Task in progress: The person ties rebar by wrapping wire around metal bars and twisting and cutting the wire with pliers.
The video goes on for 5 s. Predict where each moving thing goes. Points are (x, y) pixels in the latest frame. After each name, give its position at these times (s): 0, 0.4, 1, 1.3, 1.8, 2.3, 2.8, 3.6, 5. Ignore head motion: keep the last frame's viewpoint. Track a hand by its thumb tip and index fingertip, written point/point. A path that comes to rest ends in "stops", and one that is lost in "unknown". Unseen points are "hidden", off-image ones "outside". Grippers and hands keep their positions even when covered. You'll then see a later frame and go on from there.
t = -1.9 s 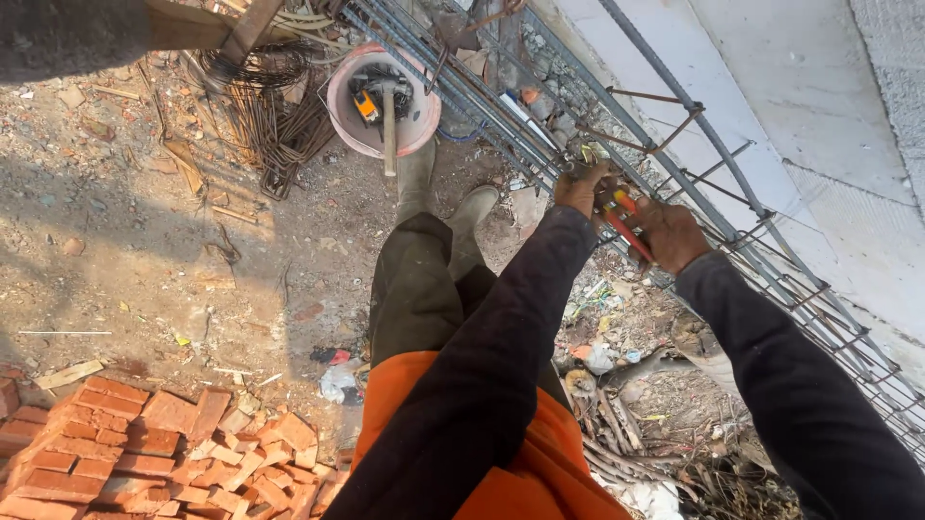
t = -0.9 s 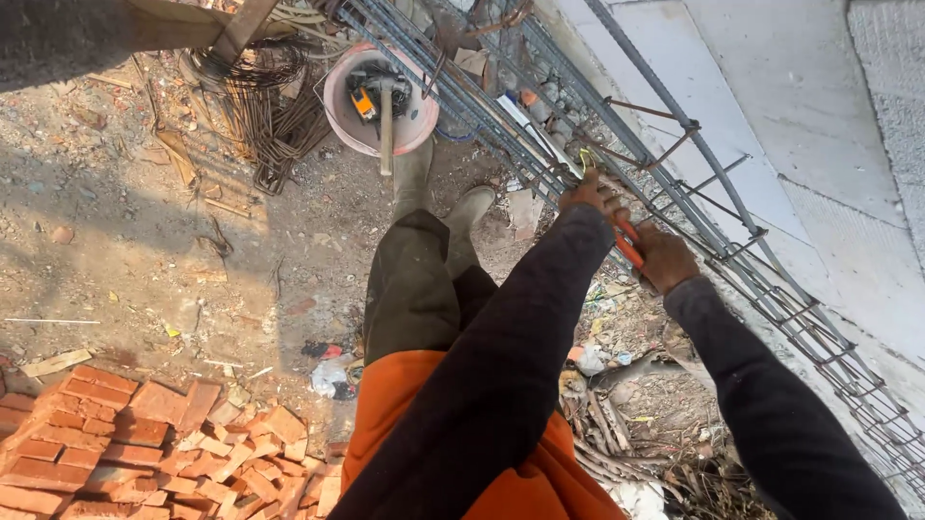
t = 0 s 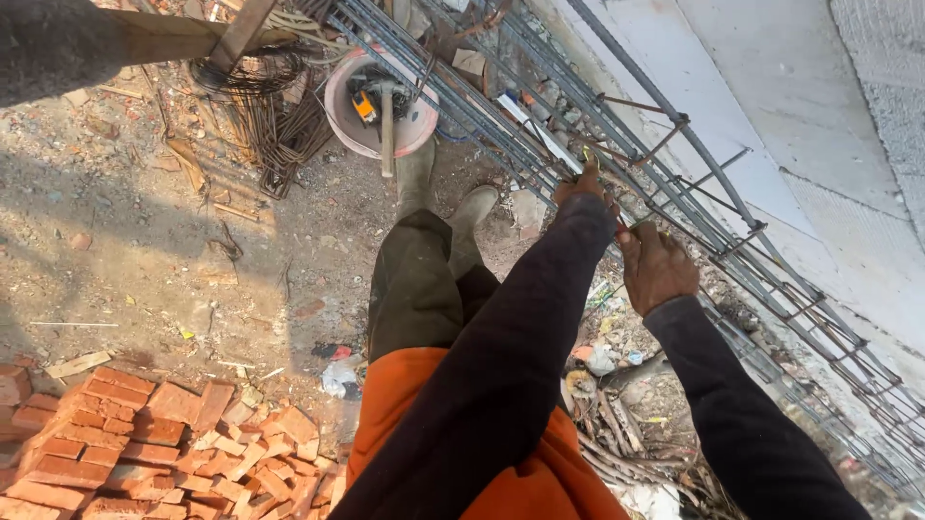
orange-handled pliers: (619, 227) (592, 252) (471, 278) (388, 383) (495, 384) (500, 355) (577, 217) (657, 124) (657, 124)
thin tie wire: hidden hidden hidden hidden hidden (477, 352) (394, 168) (485, 49) (464, 17)
left hand: (588, 164)/(593, 181) (586, 174)/(582, 187) (348, 222)/(399, 219) (277, 331)/(348, 329) (449, 280)/(480, 275) (484, 356)/(497, 329) (408, 128)/(409, 124) (491, 29)/(490, 34) outside/(444, 3)
right hand: (643, 232)/(625, 254) (625, 269)/(596, 281) (589, 418)/(580, 408) (642, 399)/(635, 373) (494, 458)/(512, 422) (494, 375)/(498, 355) (572, 205)/(575, 205) (510, 41)/(509, 40) (466, 52)/(482, 51)

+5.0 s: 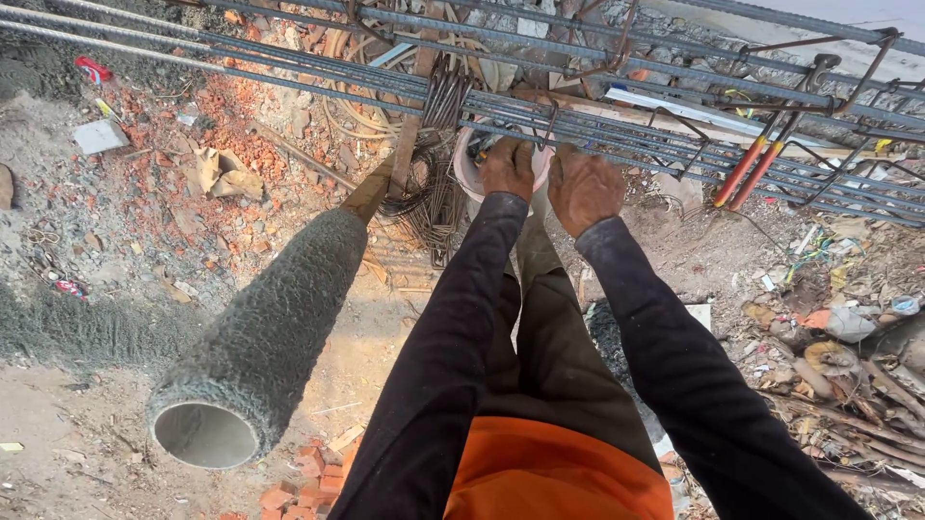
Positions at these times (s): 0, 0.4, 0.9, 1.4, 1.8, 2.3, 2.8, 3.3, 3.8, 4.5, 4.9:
thin tie wire: (543, 149) (543, 152) (551, 150) (555, 157) (556, 152) (553, 150) (555, 140) (558, 139) (584, 140) (570, 144) (538, 187)
left hand: (526, 143)/(525, 145) (529, 157)/(531, 146) (538, 146)/(549, 121) (536, 148)/(560, 130) (555, 154)/(559, 120) (537, 144)/(554, 123) (539, 142)/(560, 116) (541, 153)/(560, 122) (546, 147)/(568, 126) (545, 150)/(561, 132) (540, 156)/(559, 132)
right hand: (554, 173)/(567, 163) (549, 168)/(552, 164) (557, 166)/(552, 159) (562, 168)/(548, 164) (564, 169)/(548, 168) (562, 140)/(563, 134) (573, 149)/(578, 138) (571, 151)/(573, 144) (592, 151)/(601, 137) (586, 186)/(602, 167) (550, 193)/(561, 217)

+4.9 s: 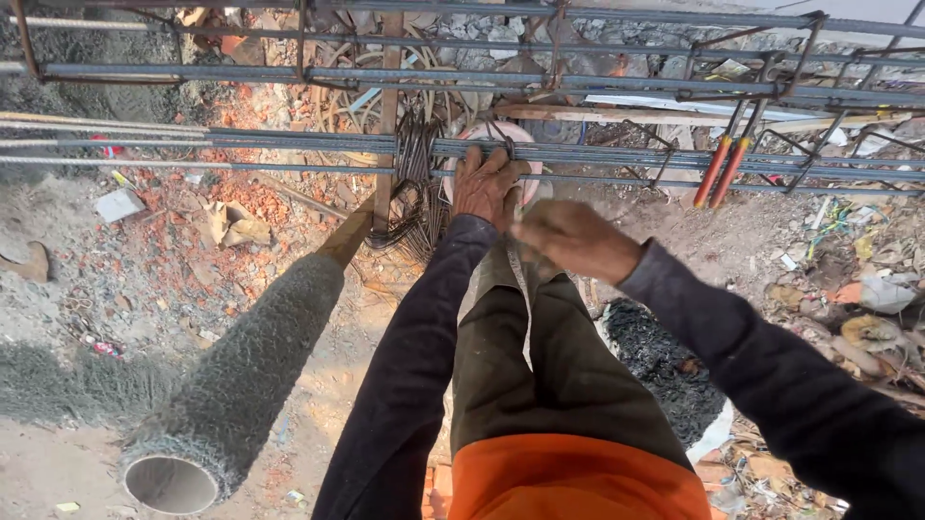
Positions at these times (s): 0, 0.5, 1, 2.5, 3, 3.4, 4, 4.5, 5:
orange-handled pliers: (736, 140) (736, 140) (736, 140) (736, 140) (736, 140) (736, 140) (736, 140) (749, 131) (569, 245)
thin tie wire: (513, 224) (527, 274) (532, 185) (513, 175) (516, 179) (525, 175) (537, 163) stops
left hand: (515, 191)/(528, 168) (512, 190)/(527, 169) (510, 188)/(520, 163) (498, 182)/(499, 187) (506, 184)/(507, 186) (524, 183)/(518, 191) (517, 164)/(526, 155) (520, 166)/(545, 150) (532, 167)/(544, 151)
right hand: (521, 232)/(537, 252) (550, 312)/(542, 320) (550, 184)/(565, 187) (533, 197)/(539, 182) (530, 210)/(520, 183) (498, 205)/(508, 191) (617, 209)/(628, 199) (743, 146)/(761, 122) (563, 262)/(561, 239)

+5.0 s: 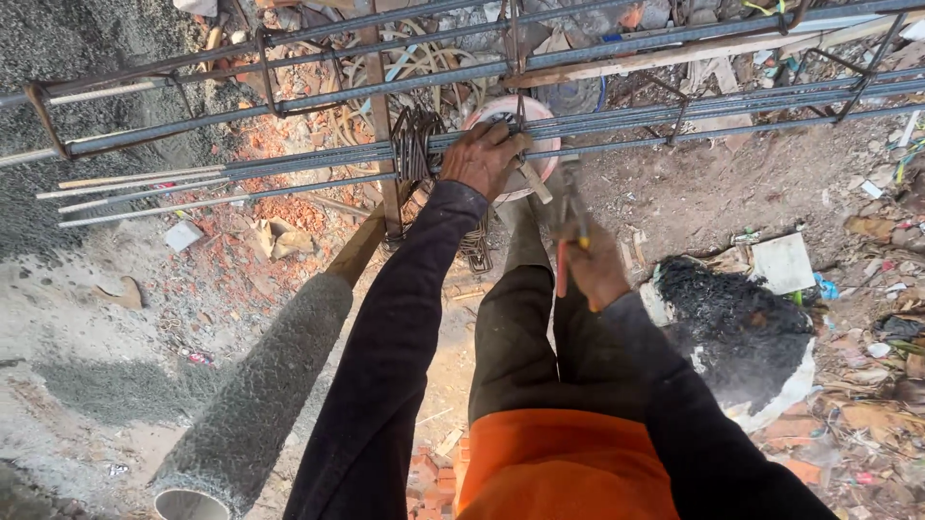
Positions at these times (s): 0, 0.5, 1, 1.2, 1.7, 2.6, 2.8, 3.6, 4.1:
orange-handled pliers: (571, 231) (525, 227) (516, 229) (522, 222) (527, 237) (527, 233) (527, 235) (523, 231) (525, 256)
thin tie wire: (523, 153) (520, 162) (515, 164) (515, 165) (519, 166) (518, 177) (518, 176) (514, 171) (509, 169)
left hand: (517, 159)/(525, 140) (510, 166)/(524, 144) (510, 167)/(525, 144) (507, 170)/(523, 146) (513, 163)/(527, 144) (502, 195)/(502, 189) (500, 198)/(505, 185) (506, 204)/(508, 192) (531, 183)/(532, 190)
right hand: (569, 248)/(563, 225) (521, 253)/(518, 218) (508, 248)/(510, 219) (514, 235)/(523, 230) (520, 229)/(520, 254) (512, 238)/(519, 225) (512, 240)/(521, 224) (513, 245)/(529, 224) (545, 236)/(524, 254)

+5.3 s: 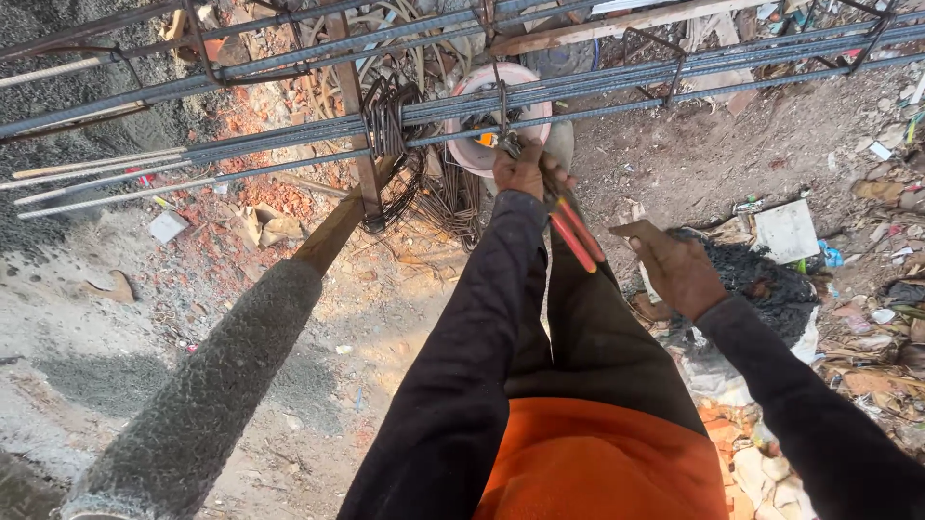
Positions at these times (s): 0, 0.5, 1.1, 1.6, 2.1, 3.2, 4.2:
orange-handled pliers: (561, 214) (549, 195) (546, 189) (546, 186) (528, 171) (557, 179) (543, 196)
thin tie wire: (506, 133) (509, 128) (514, 122) (518, 112) (512, 110) (510, 107) (513, 101)
left hand: (537, 141)/(531, 146) (533, 145)/(527, 146) (528, 85)/(503, 44) (526, 101)/(537, 71) (508, 87)/(506, 72) stops
right hand: (635, 242)/(620, 228) (563, 213)/(571, 187) (546, 201)/(559, 198) (544, 198)/(555, 191) (521, 183)/(531, 158) (560, 191)/(571, 182) (558, 205)/(548, 222)

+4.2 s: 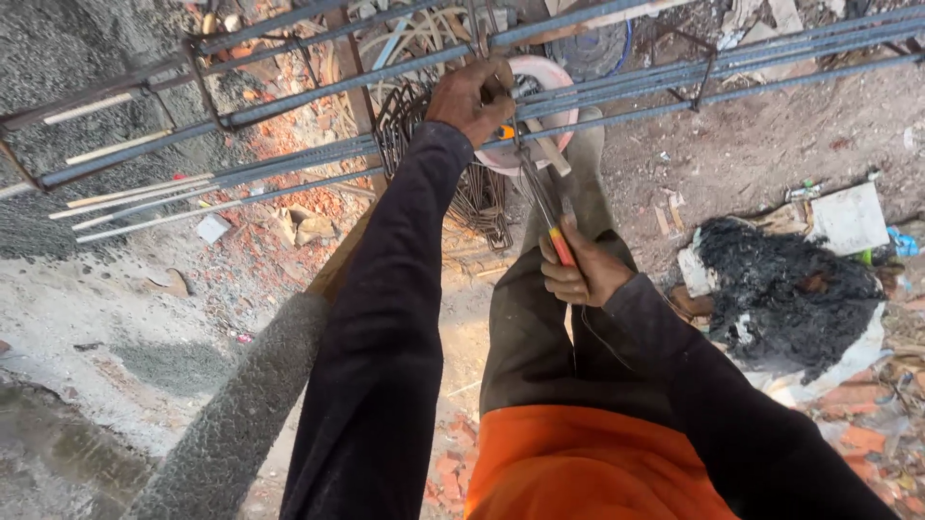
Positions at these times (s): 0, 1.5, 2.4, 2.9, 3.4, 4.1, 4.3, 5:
orange-handled pliers: (551, 221) (552, 227) (547, 227) (554, 232) (555, 226) (569, 239) (573, 241) (560, 204)
thin tie wire: (516, 127) (510, 137) (513, 163) (520, 179) (522, 164) (544, 271) (494, 285) hidden
left hand: (508, 106)/(507, 92) (507, 113)/(499, 95) (523, 196)/(545, 184) (533, 208)/(537, 186) (557, 200)/(549, 192) (536, 239)/(538, 234) (477, 259)/(484, 254) (442, 308)/(453, 305)
right hand: (566, 233)/(558, 246) (568, 226)/(548, 254) (564, 229)/(546, 241) (584, 224)/(555, 256) (578, 229)/(562, 242) (591, 266)/(588, 234) (595, 271)/(589, 241) (582, 233)/(582, 197)

